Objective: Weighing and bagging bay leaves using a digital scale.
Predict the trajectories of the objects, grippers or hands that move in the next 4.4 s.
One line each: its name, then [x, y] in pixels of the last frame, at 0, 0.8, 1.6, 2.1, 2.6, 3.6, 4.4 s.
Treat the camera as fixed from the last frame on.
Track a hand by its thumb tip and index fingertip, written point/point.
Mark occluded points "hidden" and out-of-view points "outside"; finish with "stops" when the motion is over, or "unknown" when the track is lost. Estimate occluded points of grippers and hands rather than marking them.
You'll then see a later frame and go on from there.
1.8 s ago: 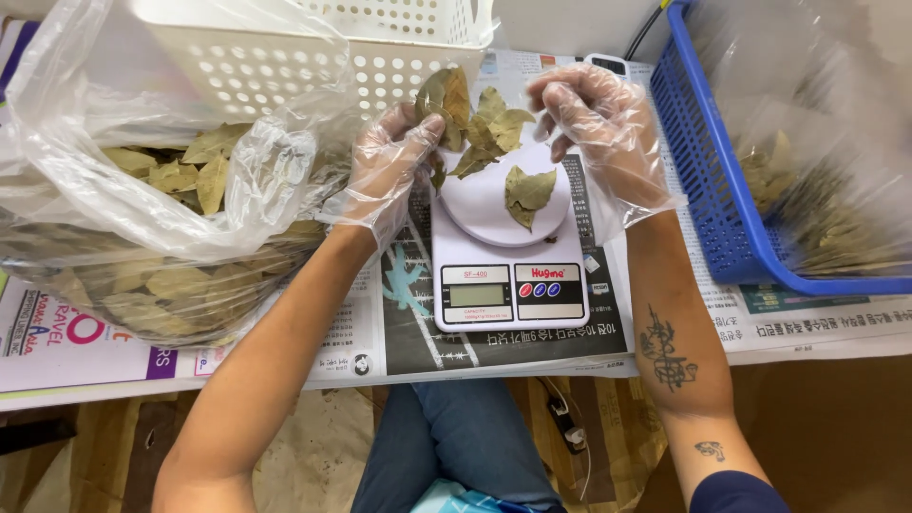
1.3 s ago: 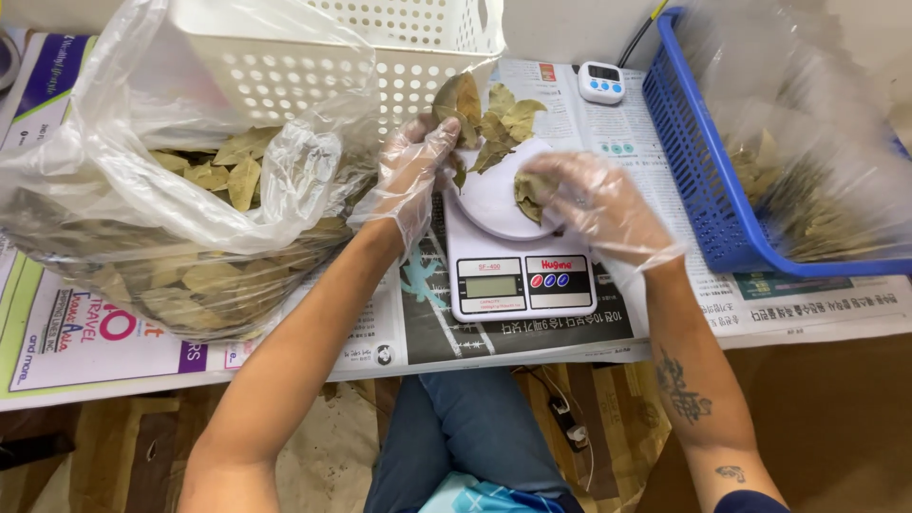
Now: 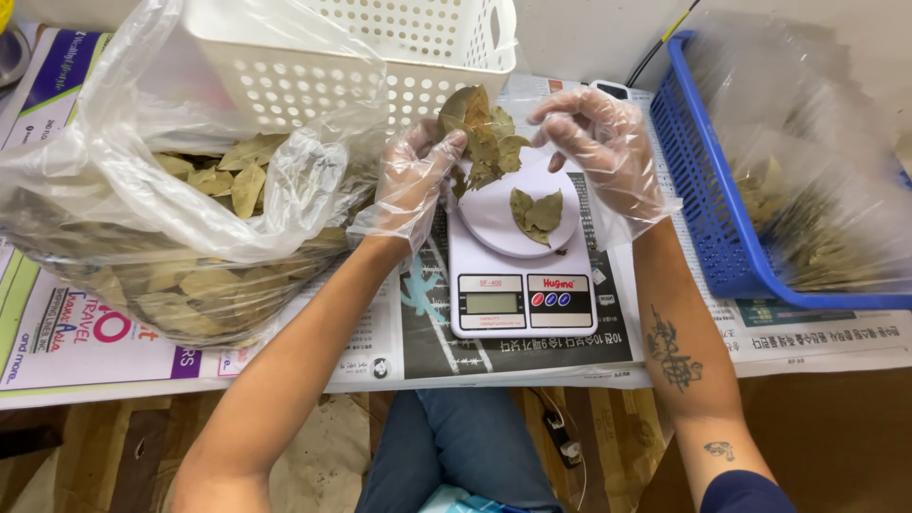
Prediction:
small clear bag filled with bay leaves: [484, 137] [512, 143] [788, 150] [853, 204] [783, 199] [790, 181] [797, 174]
left hand: [463, 135]/[460, 136] [488, 144]/[465, 145] [767, 150]/[750, 132] [829, 156]/[845, 163] [748, 149]/[764, 149] [775, 141]/[778, 147] [869, 124]/[826, 65]
right hand: [547, 124]/[537, 120] [523, 161]/[541, 136] [797, 177]/[831, 123] outside [761, 267]/[753, 245] [730, 238]/[756, 260] [734, 236]/[764, 245]

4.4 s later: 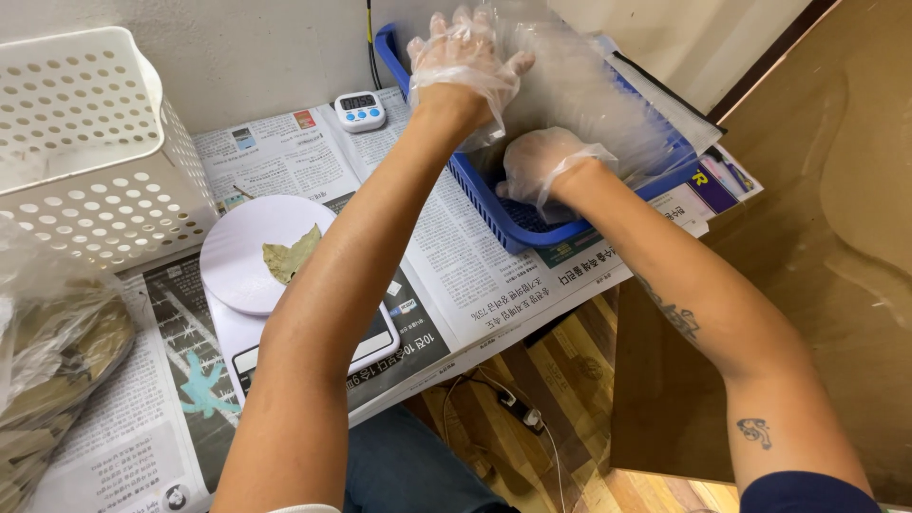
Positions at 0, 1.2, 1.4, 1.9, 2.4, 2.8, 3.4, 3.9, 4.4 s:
small clear bag filled with bay leaves: [516, 114] [502, 97] hidden hidden hidden hidden hidden hidden hidden
small pile of bay leaves: [289, 256] [289, 256] [289, 256] [289, 256] [289, 256] [289, 256] [267, 263] [242, 266] [242, 266]
left hand: [529, 54]/[481, 14] [510, 112]/[481, 40] [512, 48]/outside [497, 33]/outside [503, 52]/outside [299, 163]/[332, 166] [228, 250]/[232, 248] [255, 260]/[245, 252] [241, 259]/[215, 252]
right hand: [496, 189]/[528, 185] [501, 172]/[504, 177] [478, 166]/[497, 167] [475, 156]/[493, 148] [474, 135]/[489, 132] [480, 80]/[511, 112] [267, 286]/[243, 252] [65, 267]/[66, 261] outside

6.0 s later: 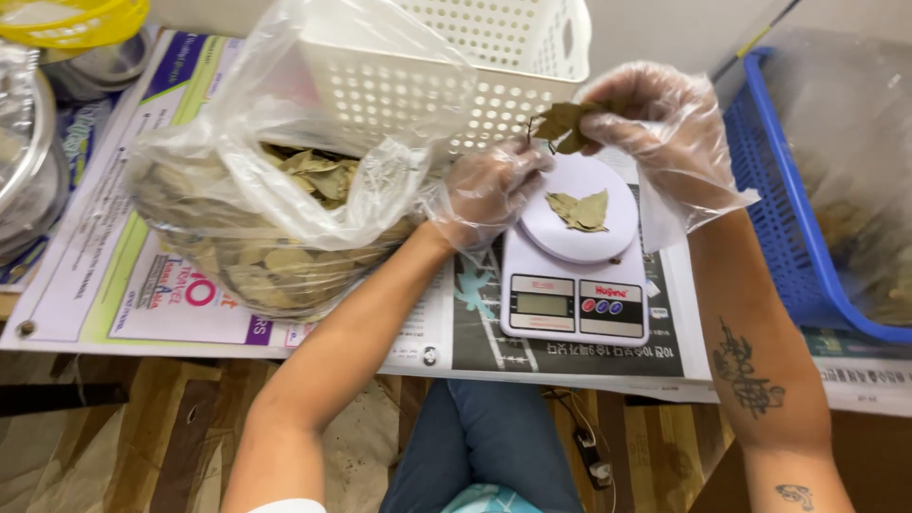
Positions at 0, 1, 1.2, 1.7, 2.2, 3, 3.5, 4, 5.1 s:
few dried bay leaves: [567, 125] [624, 167] [613, 189] [595, 210] [595, 210] [595, 210] [595, 210] [595, 210] hidden
left hand: [543, 178]/[552, 162] [549, 200]/[561, 170] [543, 196]/[561, 171] [548, 192]/[563, 168] [551, 191]/[558, 173] [552, 192]/[564, 173] [547, 189]/[558, 167] [539, 188]/[554, 169] [438, 51]/[410, 35]
right hand: [582, 125]/[586, 108] [645, 150]/[640, 128] [629, 165]/[628, 141] [591, 183]/[580, 163] [615, 220]/[617, 212] [574, 336]/[589, 302] [644, 267]/[641, 228] [593, 148]/[596, 136] [485, 86]/[486, 92]

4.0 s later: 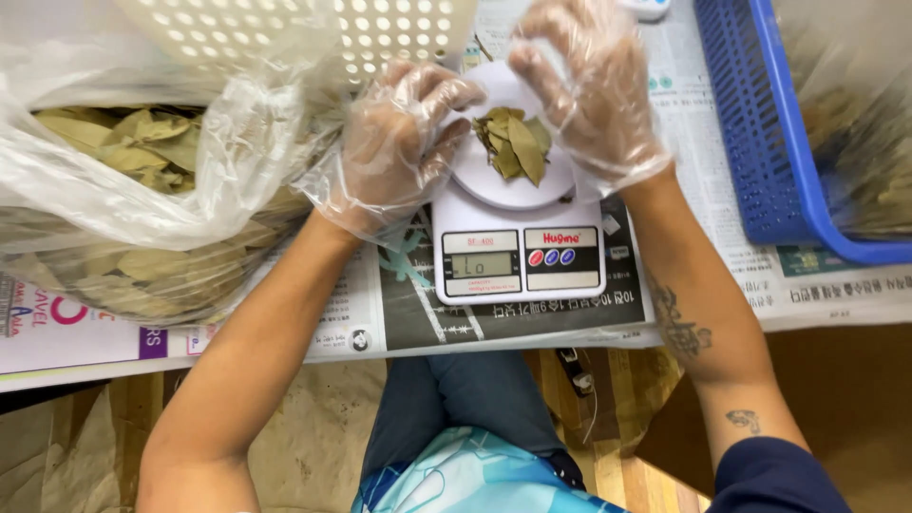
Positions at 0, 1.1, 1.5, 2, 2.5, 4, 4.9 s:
small clear plastic bag: hidden hidden outside outside outside [480, 77] [486, 41]
left hand: [462, 120]/[476, 93] outside outside outside outside [460, 76]/[458, 34] [464, 59]/[438, 4]
right hand: [515, 61]/[522, 41] outside outside outside outside [491, 72]/[512, 61] [501, 70]/[534, 24]

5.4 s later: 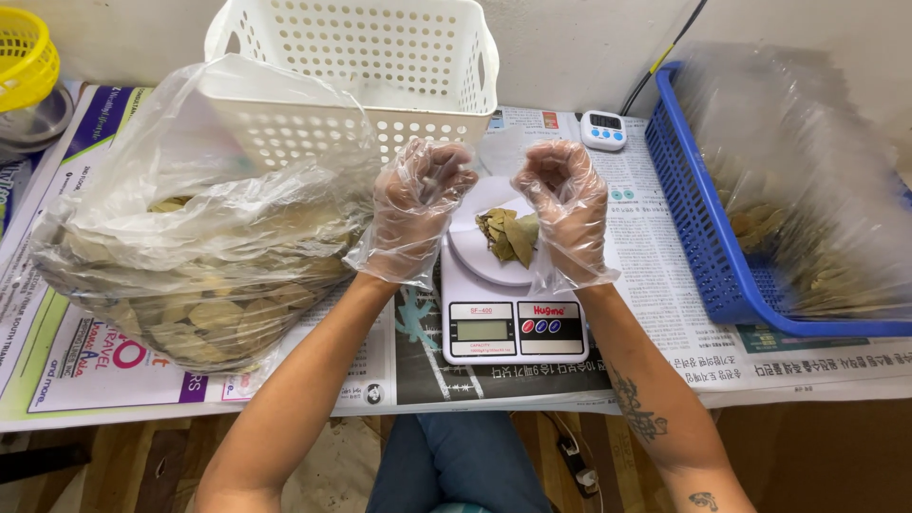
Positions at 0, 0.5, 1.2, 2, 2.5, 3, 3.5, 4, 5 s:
small pile of bay leaves: [509, 235] [509, 235] [509, 235] [509, 235] [509, 235] [509, 235] [509, 235] [504, 268] [546, 183]
small clear plastic bag: [496, 160] [494, 164] [485, 165] [493, 180] [500, 205] [488, 177] [465, 172] [483, 185] [486, 194]
left hand: [471, 197]/[455, 156] [483, 174]/[466, 159] [484, 165]/[460, 125] [508, 278]/[520, 159] [509, 231]/[523, 200] [465, 188]/[517, 152] [455, 181]/[450, 112] [469, 201]/[470, 130] [485, 234]/[470, 144]
right hand: [514, 171]/[529, 152] [501, 187]/[518, 171] [536, 191]/[489, 171] [598, 185]/[491, 154] [573, 165]/[455, 172] [607, 170]/[475, 164] [538, 212]/[512, 192] [549, 288]/[492, 268] [531, 195]/[540, 173]

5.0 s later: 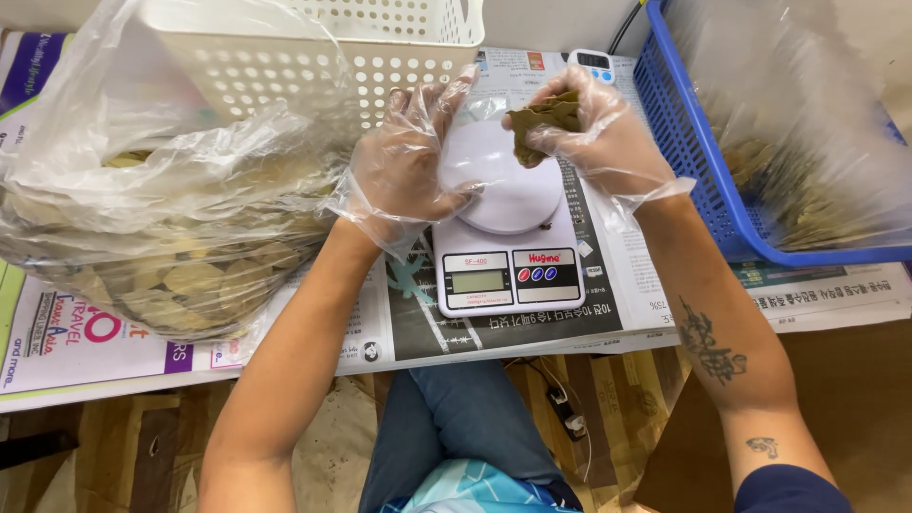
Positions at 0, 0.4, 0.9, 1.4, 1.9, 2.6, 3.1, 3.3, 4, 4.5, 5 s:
small pile of bay leaves: [543, 125] [507, 108] [497, 122] [498, 122] [499, 137] [497, 146] [495, 147] [482, 143] [512, 114] [516, 118] [509, 128]
small clear plastic bag: [477, 143] [467, 129] [471, 131] [480, 136] [491, 138] [496, 144] [495, 145] [487, 139] [513, 104] [512, 119] [507, 127]
left hand: [478, 186]/[459, 87] [479, 178]/[458, 86] [476, 185]/[461, 87] [484, 177]/[476, 83] [485, 174]/[484, 75] [492, 193]/[493, 84] [488, 190]/[489, 81] [485, 182]/[461, 79] [471, 107]/[433, 63] [488, 156]/[482, 113] [501, 172]/[494, 110]
right hand: [528, 139]/[537, 114] [486, 133]/[497, 105] [502, 135]/[509, 112] [511, 130]/[513, 111] [513, 118]/[523, 120] [517, 116]/[536, 116] [514, 124]/[527, 110] [516, 130]/[520, 119] [538, 118]/[534, 88] [546, 91]/[549, 97] [517, 125]/[529, 108]

